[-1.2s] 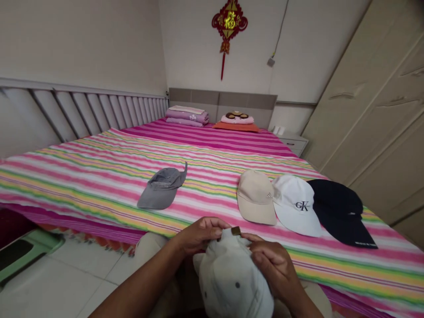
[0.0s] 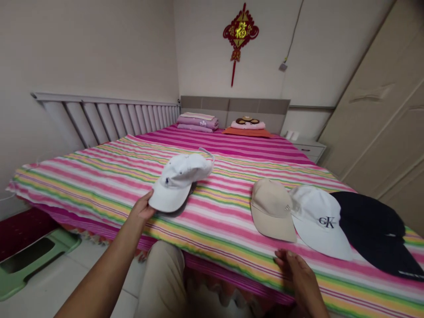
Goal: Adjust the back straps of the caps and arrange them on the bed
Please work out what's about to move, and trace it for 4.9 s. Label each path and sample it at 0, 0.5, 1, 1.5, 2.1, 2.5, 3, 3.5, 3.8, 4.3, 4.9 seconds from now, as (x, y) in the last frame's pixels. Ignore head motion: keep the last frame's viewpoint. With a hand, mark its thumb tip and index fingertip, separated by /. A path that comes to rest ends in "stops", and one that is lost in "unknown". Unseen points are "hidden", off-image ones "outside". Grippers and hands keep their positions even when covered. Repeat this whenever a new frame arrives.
white cap with small dark logo: (179, 179) (176, 190) stops
beige cap: (272, 208) (272, 208) (269, 206) (250, 251) (241, 299) (244, 311) (247, 314) (240, 305) (243, 295) (246, 276) (185, 172)
left hand: (153, 192)/(158, 187) (155, 201)/(156, 197) (179, 222)/(177, 219) (223, 219)/(227, 214) (241, 253)/(241, 253) (253, 270)/(249, 267) (250, 262)/(244, 263) (245, 244)/(241, 249) (218, 256)/(222, 255) (203, 269)/(211, 257) (162, 189)/(163, 183)
right hand: (285, 249)/(281, 251) (285, 245)/(286, 248) (272, 232)/(278, 231) (264, 306)/(259, 295) (261, 266)/(255, 261) (260, 271)/(261, 267) (264, 274)/(267, 268) (258, 282)/(259, 283) (270, 258)/(266, 261) (290, 234)/(289, 242) (282, 263)/(278, 269)

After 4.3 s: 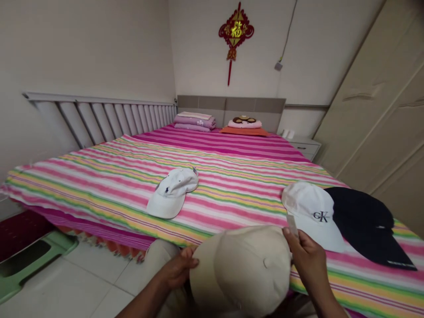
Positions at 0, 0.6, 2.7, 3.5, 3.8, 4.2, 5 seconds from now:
beige cap: (242, 269) (182, 171) (175, 189) stops
white CK cap: (313, 214) (313, 214) (249, 280) (260, 306) (261, 306) (262, 308) (257, 296)
left hand: (200, 265)/(208, 254) (159, 188)/(160, 182) (233, 236)/(233, 229) (250, 262)/(252, 257) (253, 260)/(253, 252) (256, 261)/(252, 257) (232, 228)/(233, 234)
right hand: (284, 228)/(284, 237) (278, 258)/(274, 264) (276, 274)/(272, 279) (260, 249)/(268, 263) (262, 246)/(270, 261) (262, 250)/(272, 264) (297, 271)/(294, 279)

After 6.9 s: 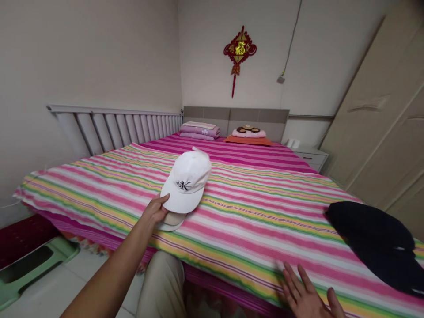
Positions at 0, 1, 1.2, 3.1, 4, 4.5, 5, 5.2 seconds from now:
white CK cap: (187, 181) (174, 198) stops
navy cap: (376, 241) (376, 241) (376, 241) (278, 291) (271, 311) (274, 311) outside (264, 302)
left hand: (171, 198)/(172, 189) (157, 213)/(155, 215) (164, 214)/(162, 212) (260, 247)/(268, 233) (261, 244)/(256, 258) (254, 238)/(261, 239) (246, 271)/(249, 269) (243, 247)/(243, 248)
right hand: (329, 280)/(298, 263) (326, 288)/(312, 275) (326, 287)/(312, 276) (305, 283)/(299, 285) (329, 245)/(322, 259) (324, 267)/(318, 271) (323, 248)/(321, 253) (313, 241)/(306, 244)

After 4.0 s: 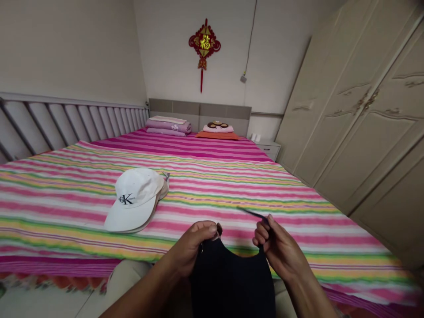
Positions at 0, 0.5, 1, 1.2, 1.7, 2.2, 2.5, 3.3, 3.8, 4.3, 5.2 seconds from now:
navy cap: (232, 283) (234, 282) (244, 287) (228, 277) (232, 276) (229, 274) (230, 270) (221, 234) (223, 204) (218, 219) (228, 212)
left hand: (217, 228)/(214, 241) (213, 224)/(220, 224) (207, 255)/(211, 253) (205, 235)/(206, 236) (193, 230)/(203, 231) (198, 250)/(208, 243) (203, 239)/(208, 233) (200, 213)/(202, 203) (202, 189)/(203, 184) (200, 207)/(204, 203) (227, 227)/(224, 211)
right hand: (268, 217)/(265, 229) (266, 235)/(264, 239) (266, 220)/(266, 225) (260, 216)/(255, 220) (262, 239)/(251, 234) (256, 235)/(249, 228) (258, 235)/(254, 228) (255, 202)/(248, 199) (241, 211)/(240, 204) (236, 216)/(232, 215) (240, 214)/(235, 215)

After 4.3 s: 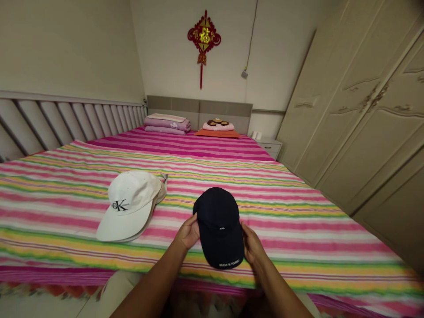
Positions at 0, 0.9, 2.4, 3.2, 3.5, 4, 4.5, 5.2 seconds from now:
white CK cap: (129, 205) (129, 205) (129, 205) (136, 234) (138, 234) (146, 233) (148, 233) (139, 230)
navy cap: (219, 225) (230, 215) (128, 199) (130, 200) (134, 199) (144, 199) stops
left hand: (199, 213)/(204, 209) (229, 237)/(226, 218) (101, 237)/(101, 238) (120, 226)/(115, 217) (123, 226)/(119, 217) (132, 226)/(129, 216) (136, 230)/(134, 220) (185, 258)/(184, 261)
right hand: (238, 222)/(233, 222) (243, 220)/(237, 220) (242, 226)/(242, 230) (232, 231)/(230, 240) (221, 242)/(220, 248) (222, 242)/(220, 247) (221, 242)/(220, 248) (215, 253)/(219, 265)

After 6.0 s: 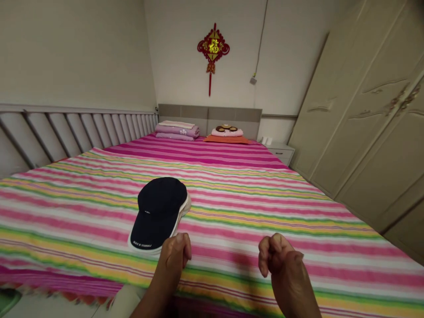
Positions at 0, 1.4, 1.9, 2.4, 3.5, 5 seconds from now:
navy cap: (158, 210) (158, 210) (158, 210) (187, 208) (237, 280) (236, 293)
left hand: (182, 233)/(188, 260) (139, 255)/(137, 250) (143, 242)/(141, 240) (170, 262)/(167, 246) (195, 254)/(204, 247) (216, 247)/(217, 239)

